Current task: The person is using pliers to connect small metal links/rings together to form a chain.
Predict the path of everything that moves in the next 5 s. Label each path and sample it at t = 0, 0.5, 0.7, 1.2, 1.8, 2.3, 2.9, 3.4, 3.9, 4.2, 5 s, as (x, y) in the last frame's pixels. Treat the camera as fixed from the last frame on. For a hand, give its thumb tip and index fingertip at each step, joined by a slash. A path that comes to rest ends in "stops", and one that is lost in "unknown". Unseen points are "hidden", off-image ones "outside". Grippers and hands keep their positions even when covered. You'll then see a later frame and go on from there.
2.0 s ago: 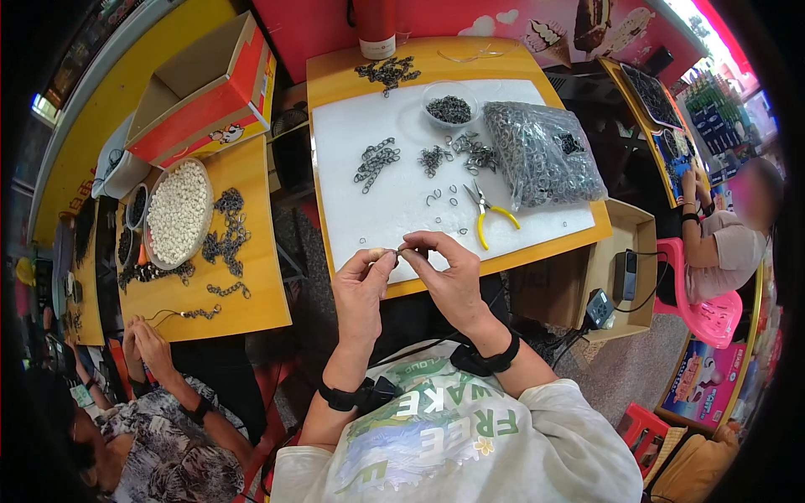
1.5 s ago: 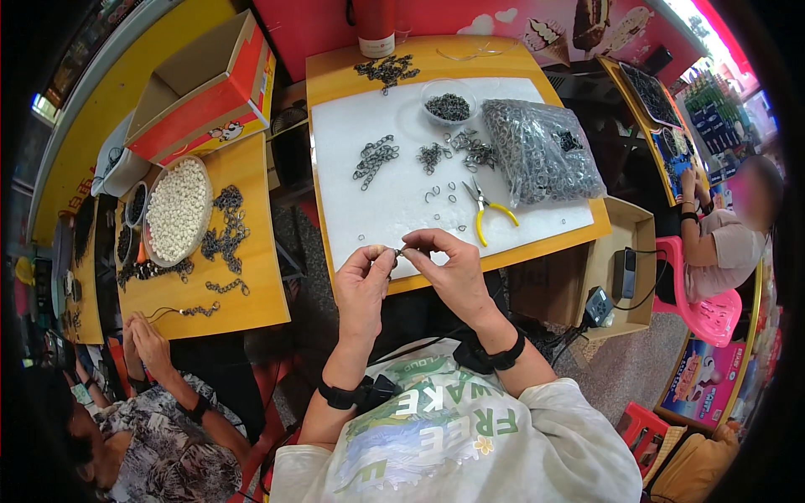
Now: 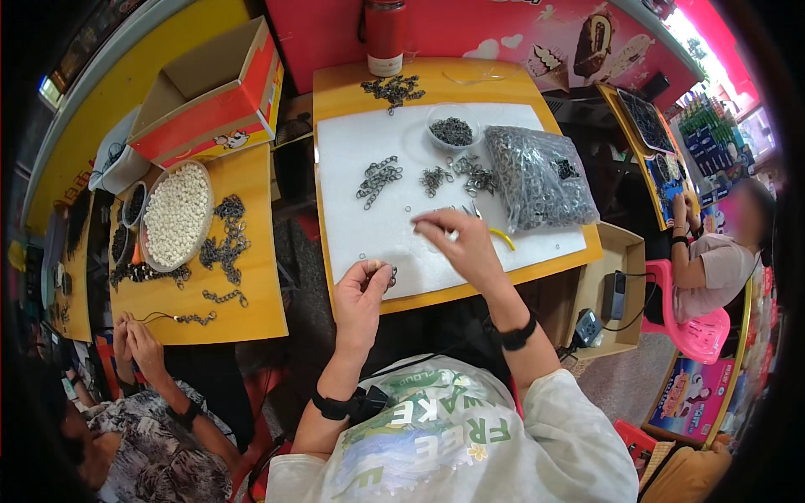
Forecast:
yellow-handled pliers: (482, 223) (482, 223) (482, 223) (482, 223) (482, 223) (482, 223) (482, 223) (489, 240) (452, 287) stops
small metal clasp: hidden hidden hidden (481, 194) (427, 250) (419, 273) (403, 279) hidden hidden hidden hidden
small metal jump ring: (414, 225) (408, 270) (407, 269) (405, 281) (402, 263) (408, 268) hidden hidden hidden hidden hidden
left hand: (385, 266)/(388, 265) (399, 276)/(400, 272) (400, 274)/(401, 270) (395, 279)/(392, 278) (395, 265)/(392, 266) (402, 272)/(397, 271) (393, 273)/(392, 275) (393, 269)/(394, 272) (398, 268)/(401, 269) (399, 273)/(403, 273) (403, 273)/(407, 272)
right hand: (424, 223)/(423, 217) (416, 273)/(415, 266) (417, 271)/(416, 265) (485, 197)/(484, 195) (431, 248)/(430, 249) (423, 271)/(427, 268) (419, 275)/(415, 270) (490, 253)/(500, 228) (453, 308)/(450, 274) stops

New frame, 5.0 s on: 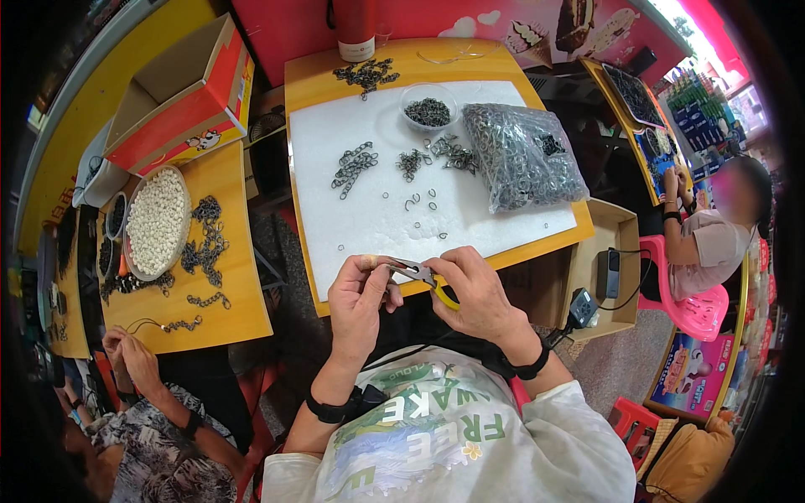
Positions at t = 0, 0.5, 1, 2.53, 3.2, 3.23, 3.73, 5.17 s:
yellow-handled pliers: (429, 277) (431, 279) (432, 278) (435, 286) (435, 254) (432, 252) (314, 276) (473, 211)
short dark metal chain: hidden hidden hidden hidden (397, 267) (398, 267) (302, 308) hidden
left hand: (381, 263)/(386, 262) (385, 265)/(391, 262) (384, 267)/(390, 264) (385, 270)/(390, 269) (386, 265)/(389, 260) (386, 267)/(388, 262) (296, 320)/(300, 305) (335, 251)/(330, 245)
right hand: (437, 293)/(430, 261) (436, 290)/(433, 267) (430, 299)/(421, 275) (433, 297)/(432, 277) (423, 279)/(423, 258) (418, 278)/(416, 259) (317, 295)/(310, 276) (481, 232)/(491, 203)

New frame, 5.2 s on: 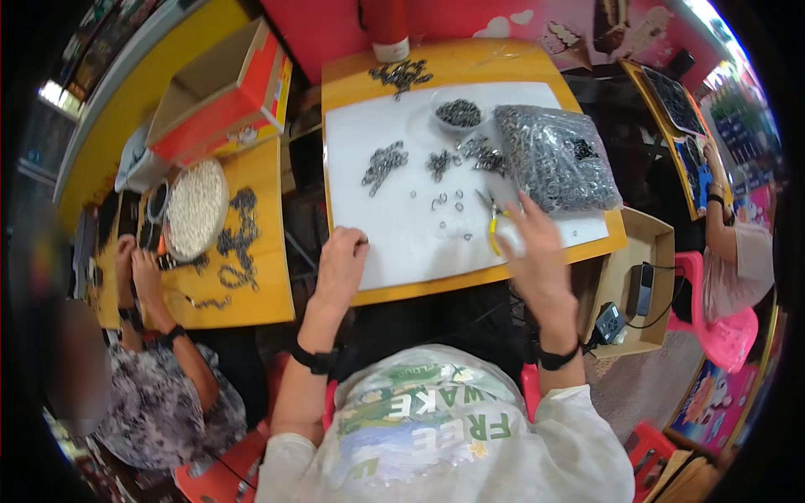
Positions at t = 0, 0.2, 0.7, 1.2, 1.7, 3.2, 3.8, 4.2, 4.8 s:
dark metal chain segment: (389, 160) (389, 160) (389, 160) (389, 160) (389, 160) (380, 217) (407, 268) stops
small metal jump ring: (364, 243) (390, 231) (417, 257) (403, 241) (417, 231) (441, 248) (422, 248) stops
left hand: (364, 243)/(359, 236) (378, 240)/(376, 240) (411, 255)/(410, 255) (398, 243)/(397, 240) (409, 233)/(409, 228) (385, 219)/(377, 216) (402, 261)/(404, 255) (412, 265)/(414, 260) (410, 261)/(414, 254)
right hand: (506, 236)/(518, 206) (596, 316)/(595, 295) (695, 266)/(691, 259) (600, 345)/(587, 327) (424, 236)/(424, 228) (446, 249)/(444, 243) (428, 249)/(427, 244) stops

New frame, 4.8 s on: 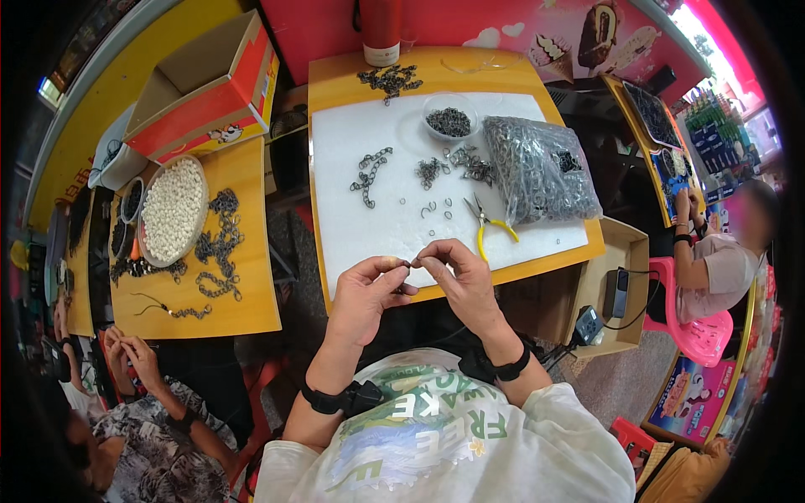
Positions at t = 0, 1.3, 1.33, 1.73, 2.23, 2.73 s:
dark metal chain segment: (404, 279) (399, 289) (399, 289) (402, 292) (399, 287) (387, 269)
right hand: (421, 264)/(422, 255) (418, 275)/(415, 272) (419, 275)/(416, 272) (418, 276)/(416, 272) (418, 262)/(414, 258) (412, 264)/(414, 257)

